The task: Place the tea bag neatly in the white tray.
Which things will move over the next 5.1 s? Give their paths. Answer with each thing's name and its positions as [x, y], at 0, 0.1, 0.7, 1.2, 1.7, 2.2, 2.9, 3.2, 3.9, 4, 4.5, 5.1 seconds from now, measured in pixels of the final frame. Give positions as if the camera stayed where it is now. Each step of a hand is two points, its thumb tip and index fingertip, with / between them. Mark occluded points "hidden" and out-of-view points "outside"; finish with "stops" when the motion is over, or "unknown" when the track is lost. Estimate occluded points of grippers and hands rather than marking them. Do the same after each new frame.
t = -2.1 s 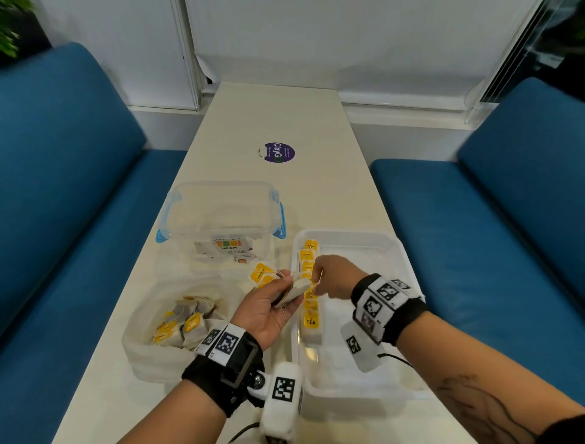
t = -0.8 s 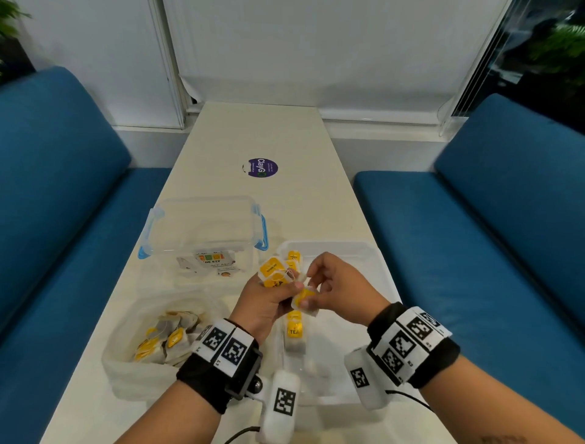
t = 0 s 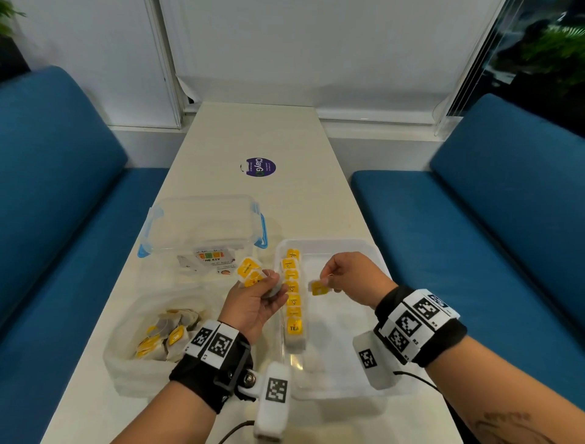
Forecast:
small bunch of yellow-tagged tea bags: [252, 272] [252, 273] [243, 280] [250, 277] [290, 298] [279, 303] [268, 305] [267, 307] [289, 315] [287, 314] [267, 309] [263, 312]
tea bag with yellow tag: [319, 287] [321, 296] [296, 346] [294, 345] [296, 346] [296, 346] hidden hidden hidden hidden hidden hidden
tea bag with yellow tag: hidden hidden hidden hidden [283, 280] [310, 268] [298, 367] [298, 362] [298, 351] stops
tea bag with yellow tag: hidden hidden hidden hidden hidden hidden hidden hidden [280, 298] [281, 294] [311, 313] [302, 376]
left hand: [278, 275]/[275, 275] [277, 274]/[276, 275] [268, 281]/[266, 281] [273, 279]/[272, 280] [305, 297]/[303, 295] [284, 284]/[293, 298] [265, 279]/[282, 293] [267, 289]/[281, 298] [250, 266]/[304, 295] [248, 266]/[301, 295] [257, 279]/[277, 297] [256, 287]/[273, 297]
right hand: [323, 277]/[325, 279] [328, 279]/[327, 282] [302, 331]/[301, 335] [298, 328]/[302, 335] [283, 269]/[275, 261] [310, 252]/[314, 257] [298, 352]/[297, 353] [299, 347]/[306, 348] [278, 292]/[281, 288] [280, 284]/[283, 282] [308, 299]/[311, 301] [305, 365]/[301, 363]

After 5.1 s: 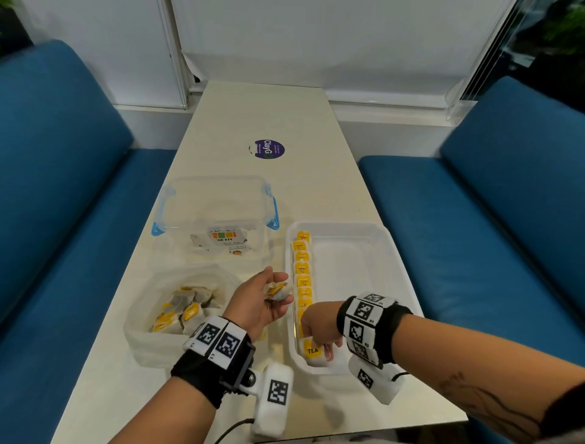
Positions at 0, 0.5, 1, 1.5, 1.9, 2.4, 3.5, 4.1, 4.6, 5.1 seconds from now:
small bunch of yellow-tagged tea bags: [277, 291] [281, 290] [298, 274] hidden hidden hidden hidden hidden hidden hidden
tea bag with yellow tag: hidden hidden [304, 275] [313, 277] [317, 273] [316, 264] [334, 234] [328, 241] [318, 239] [322, 238]
tea bag with yellow tag: hidden hidden hidden [296, 256] [295, 259] [288, 254] [281, 258] [287, 264] [284, 269] [290, 272]
left hand: [270, 266]/[286, 277] [278, 271]/[291, 277] [299, 271]/[293, 249] [298, 260]/[307, 253] [304, 262]/[307, 262] [298, 254]/[303, 254] [292, 257]/[296, 258] [296, 262]/[300, 264] [289, 269]/[297, 266] [284, 254]/[303, 258]
right hand: [316, 342]/[313, 341] [315, 327]/[322, 324] [314, 270]/[319, 270] [314, 277]/[318, 269] [321, 272]/[324, 263] [316, 262]/[319, 260] [332, 224]/[333, 229] [334, 237]/[329, 238] [322, 241]/[323, 237] [337, 230]/[334, 228]

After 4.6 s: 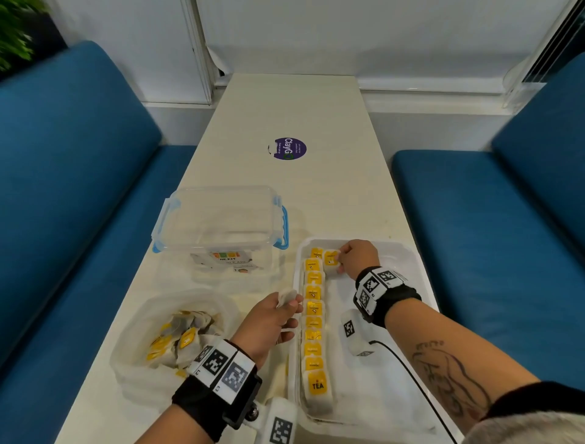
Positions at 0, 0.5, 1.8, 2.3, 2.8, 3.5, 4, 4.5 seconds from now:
tea bag with yellow tag: [288, 298] [293, 305] [318, 301] [318, 295] [328, 317] [325, 320] [351, 297] [358, 279]
left hand: [294, 299]/[303, 297] [287, 284]/[310, 290] [309, 298]/[322, 295] [312, 285]/[318, 300] [325, 292]/[334, 306] [320, 289]/[332, 302] [299, 304]/[300, 287] [297, 327]/[294, 287]
right hand: [339, 259]/[340, 257] [356, 249]/[352, 249] [316, 260]/[306, 265] [336, 253]/[327, 258] [327, 259]/[328, 263] [323, 299]/[332, 292] [348, 280]/[355, 286] [360, 273]/[352, 269]

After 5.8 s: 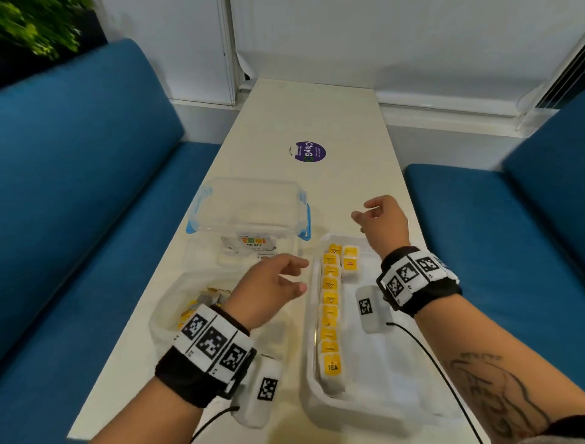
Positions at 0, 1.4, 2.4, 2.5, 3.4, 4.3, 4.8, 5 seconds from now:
handful of yellow-tagged tea bags: hidden hidden [195, 314] [190, 308] [277, 254] [346, 291] [338, 292] [347, 303]
left hand: [305, 283]/[311, 263] [164, 327]/[185, 287] [171, 329]/[192, 293] [175, 323]/[191, 294] [239, 226]/[299, 230] [355, 270]/[367, 255] [344, 271]/[361, 275] [350, 271]/[374, 293]
right hand: [354, 210]/[365, 205] [187, 327]/[182, 320] [196, 315]/[194, 310] [194, 309]/[187, 311] [287, 268]/[277, 249] [351, 290]/[358, 275] [373, 258]/[364, 258] [365, 264]/[355, 269]

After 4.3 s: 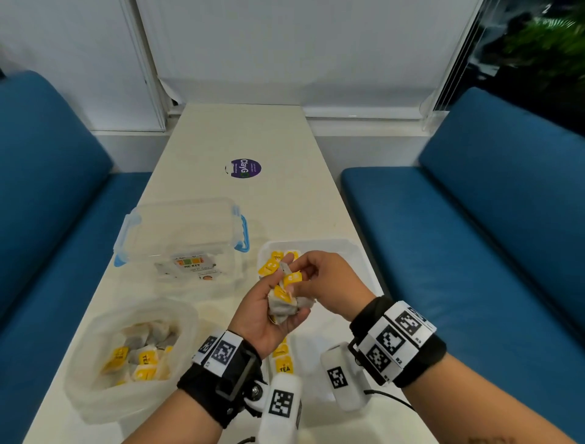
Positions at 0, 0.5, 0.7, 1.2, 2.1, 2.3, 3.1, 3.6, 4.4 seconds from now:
handful of yellow-tagged tea bags: [281, 291] [275, 294] [284, 302] [285, 292] [258, 296] [256, 300] [265, 310] [279, 316] [266, 322]
tea bag with yellow tag: [292, 279] [297, 272] [300, 278] [295, 272] [306, 272] [296, 285] [292, 278] stops
tea bag with yellow tag: hidden hidden hidden hidden hidden hidden hidden [274, 277] [288, 298]
left hand: [285, 269]/[296, 254] [276, 272]/[295, 274] [282, 272]/[308, 288] [292, 273]/[302, 277] [258, 276]/[264, 272] [258, 280]/[264, 275] [272, 292]/[279, 294] [295, 291]/[296, 293] [271, 284]/[292, 299]
right hand: [286, 289]/[288, 274] [301, 256]/[291, 257] [294, 262]/[284, 268] [285, 255]/[287, 239] [309, 259]/[309, 265] [297, 274]/[298, 276] [289, 262]/[288, 259] [272, 278]/[284, 279] [287, 296]/[283, 287]

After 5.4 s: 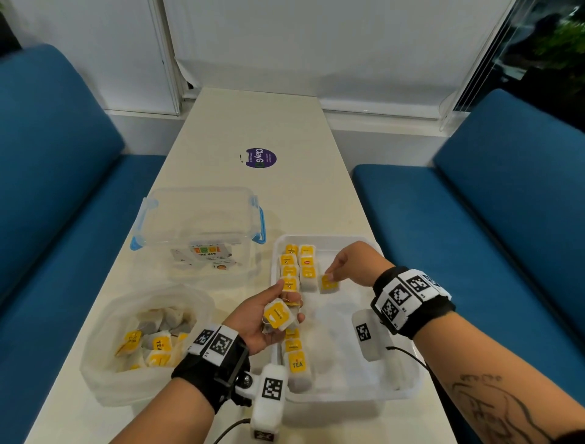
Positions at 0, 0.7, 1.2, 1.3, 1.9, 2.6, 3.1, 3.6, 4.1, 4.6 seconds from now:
handful of yellow-tagged tea bags: [280, 314] [277, 311] [271, 311] [271, 312] [286, 303] [274, 305] [272, 303] [274, 298] [269, 301] [267, 307]
tea bag with yellow tag: [328, 283] [321, 282] [310, 287] [309, 285] hidden hidden hidden [309, 282] stops
tea bag with yellow tag: hidden hidden hidden hidden [299, 293] [299, 293] [299, 283] [320, 266] [318, 306] [308, 296]
left hand: [284, 280]/[299, 300] [280, 276]/[295, 297] [276, 277]/[291, 295] [276, 278]/[291, 295] [292, 269]/[314, 278] [279, 271]/[302, 282] [284, 288]/[293, 274] [281, 282]/[290, 272] [276, 287]/[283, 275] [275, 294]/[282, 282]
right hand: [327, 277]/[331, 276] [326, 275]/[326, 277] [316, 282]/[316, 282] [313, 281]/[315, 279] [299, 285]/[299, 279] [302, 280]/[308, 279] [303, 272]/[308, 272] [324, 257]/[330, 260] [324, 292]/[319, 296] [312, 286]/[315, 287]

